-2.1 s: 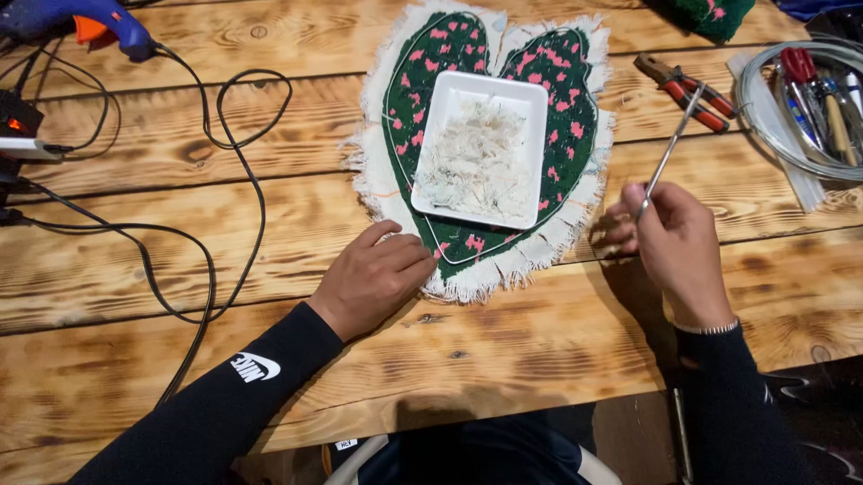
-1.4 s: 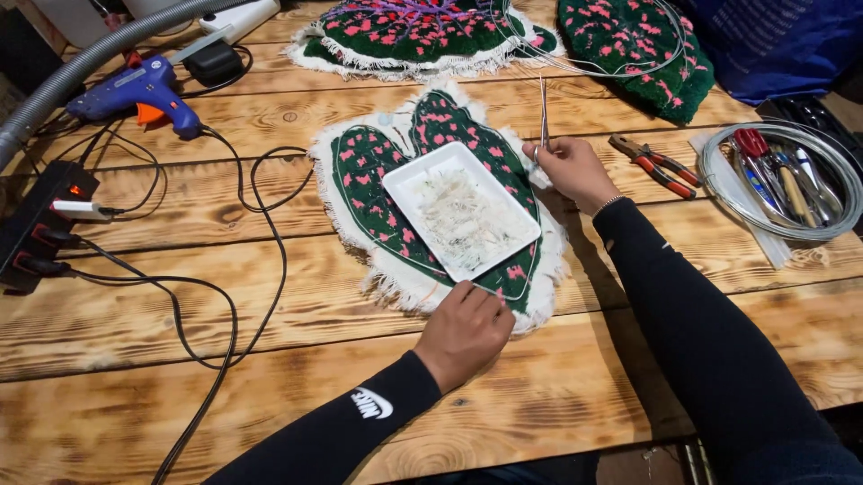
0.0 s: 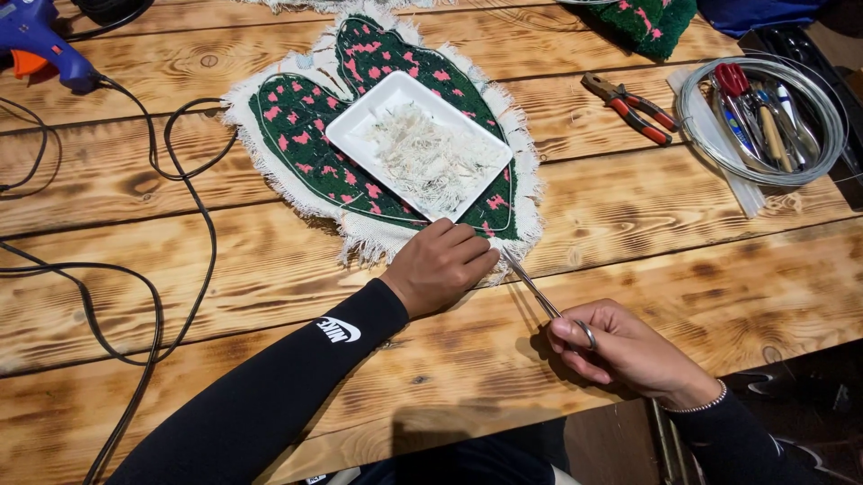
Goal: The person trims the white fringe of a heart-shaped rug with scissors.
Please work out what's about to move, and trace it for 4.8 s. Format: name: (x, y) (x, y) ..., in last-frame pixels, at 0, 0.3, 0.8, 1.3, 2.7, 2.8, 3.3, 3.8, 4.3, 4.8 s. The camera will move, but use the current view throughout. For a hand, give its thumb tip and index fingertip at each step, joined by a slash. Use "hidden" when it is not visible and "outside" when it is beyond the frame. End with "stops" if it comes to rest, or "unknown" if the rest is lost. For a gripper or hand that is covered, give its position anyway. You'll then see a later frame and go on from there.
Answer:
right hand: (558, 321)/(565, 357) (551, 321)/(552, 355) (535, 326)/(547, 365) (534, 325)/(543, 361) (532, 324)/(548, 362) (532, 327)/(543, 362) (534, 321)/(548, 359) (535, 317)/(550, 356) (536, 315)/(551, 353) (539, 315)/(561, 355)

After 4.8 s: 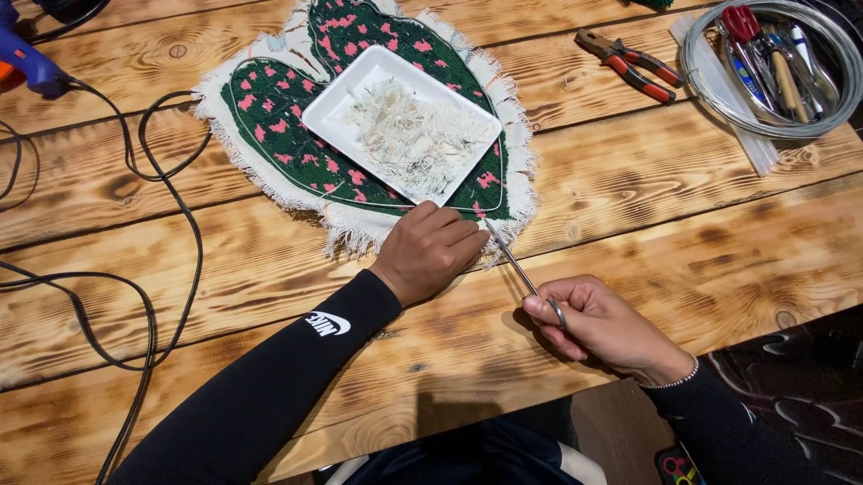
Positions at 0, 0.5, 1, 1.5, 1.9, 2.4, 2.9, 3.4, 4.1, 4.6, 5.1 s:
metal scissors: (523, 275) (528, 278) (521, 292) (517, 296) (513, 292) (514, 289) (509, 289) (506, 287) stops
left hand: (479, 249)/(483, 235) (475, 249)/(473, 241) (452, 256)/(454, 244) (450, 258)/(457, 244) (455, 260)/(462, 246) (460, 256)/(463, 246) (457, 252)/(463, 237) (456, 254)/(463, 241) (459, 254)/(463, 242) (459, 253)/(463, 241) (459, 262)/(462, 248)
right hand: (531, 299)/(555, 339) (538, 298)/(556, 339) (529, 309)/(541, 347) (525, 317)/(540, 355) (521, 313)/(535, 347) (521, 311)/(536, 345) (512, 313)/(539, 350) (508, 310)/(533, 346) (503, 304)/(524, 342) (506, 304)/(529, 342) (503, 308)/(521, 341)

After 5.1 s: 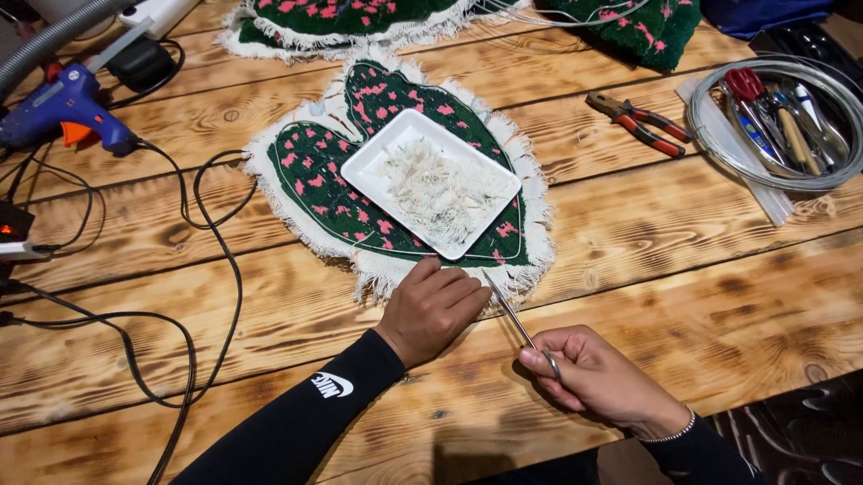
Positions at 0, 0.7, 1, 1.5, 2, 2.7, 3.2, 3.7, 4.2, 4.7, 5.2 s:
metal scissors: (520, 327) (524, 326) (521, 327) (521, 327) (522, 325) (520, 328) (519, 327) (519, 327) (516, 325) (519, 321) (543, 315)
left hand: (480, 304)/(484, 291) (474, 304)/(480, 282) (474, 305)/(477, 286) (477, 293)/(470, 284) (466, 282)/(463, 271) (468, 284)/(463, 274) (469, 287)/(464, 279) (474, 298)/(472, 280) (475, 294)/(469, 278) (474, 291)/(467, 276) (460, 280)/(465, 269)
right hand: (524, 350)/(542, 384) (533, 345)/(550, 384) (530, 347)/(547, 384) (531, 349)/(547, 385) (535, 347)/(550, 383) (532, 348)/(549, 385) (528, 347)/(545, 384) (526, 347)/(540, 383) (519, 348)/(537, 384) (529, 339)/(548, 381) (550, 345)/(539, 366)

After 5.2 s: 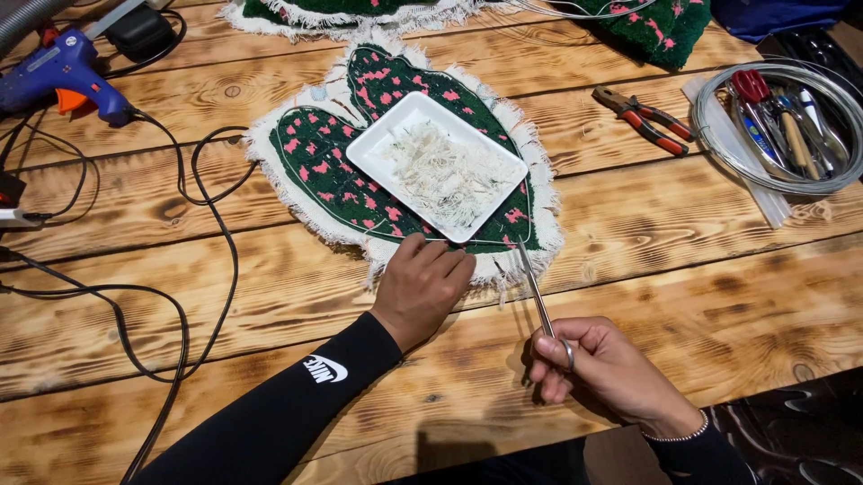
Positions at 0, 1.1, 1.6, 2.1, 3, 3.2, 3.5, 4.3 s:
metal scissors: (542, 309) (532, 326) (529, 324) (528, 323) (526, 321) stops
left hand: (459, 271)/(465, 261) (478, 284)/(481, 269) stops
right hand: (548, 338)/(537, 359) (544, 348)/(552, 383) (537, 348)/(552, 383) (537, 341)/(556, 385) (533, 337)/(544, 377) (529, 343)/(554, 385) stops

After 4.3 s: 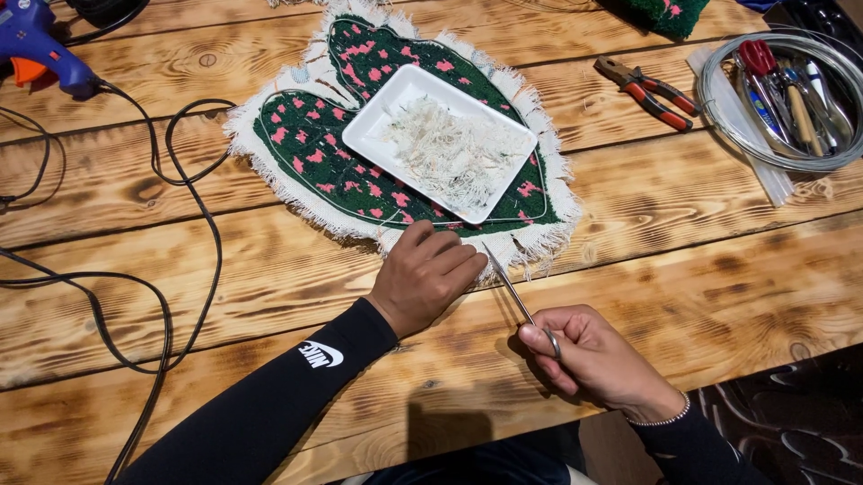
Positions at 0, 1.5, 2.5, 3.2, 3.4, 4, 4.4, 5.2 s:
right hand: (527, 326)/(553, 368) (528, 319)/(547, 360) (530, 317)/(549, 358) (520, 321)/(547, 361) (527, 312)/(546, 355) stops

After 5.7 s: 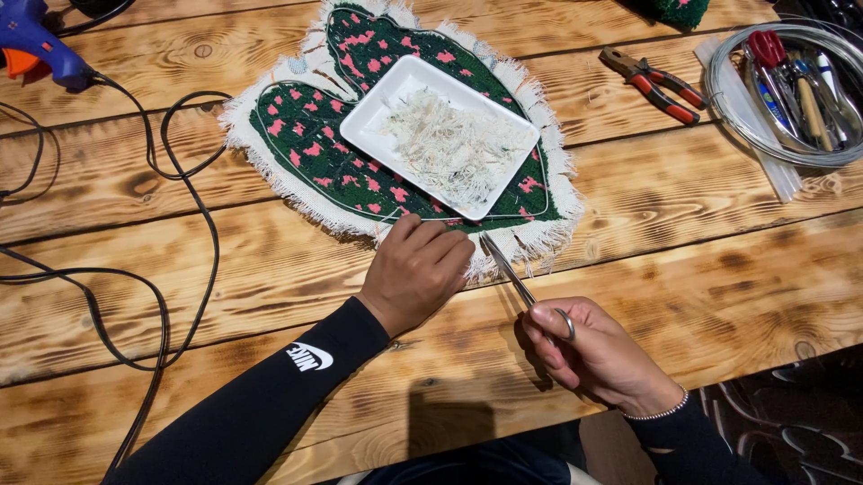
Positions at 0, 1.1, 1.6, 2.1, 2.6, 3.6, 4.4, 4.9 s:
metal scissors: (523, 288) (535, 311) (530, 311) (524, 310) (521, 307) (517, 299) stops
right hand: (539, 304)/(554, 348) (551, 333)/(557, 374) (543, 335)/(552, 373) (528, 328)/(543, 367) (528, 325)/(544, 369) (520, 318)/(542, 361) stops

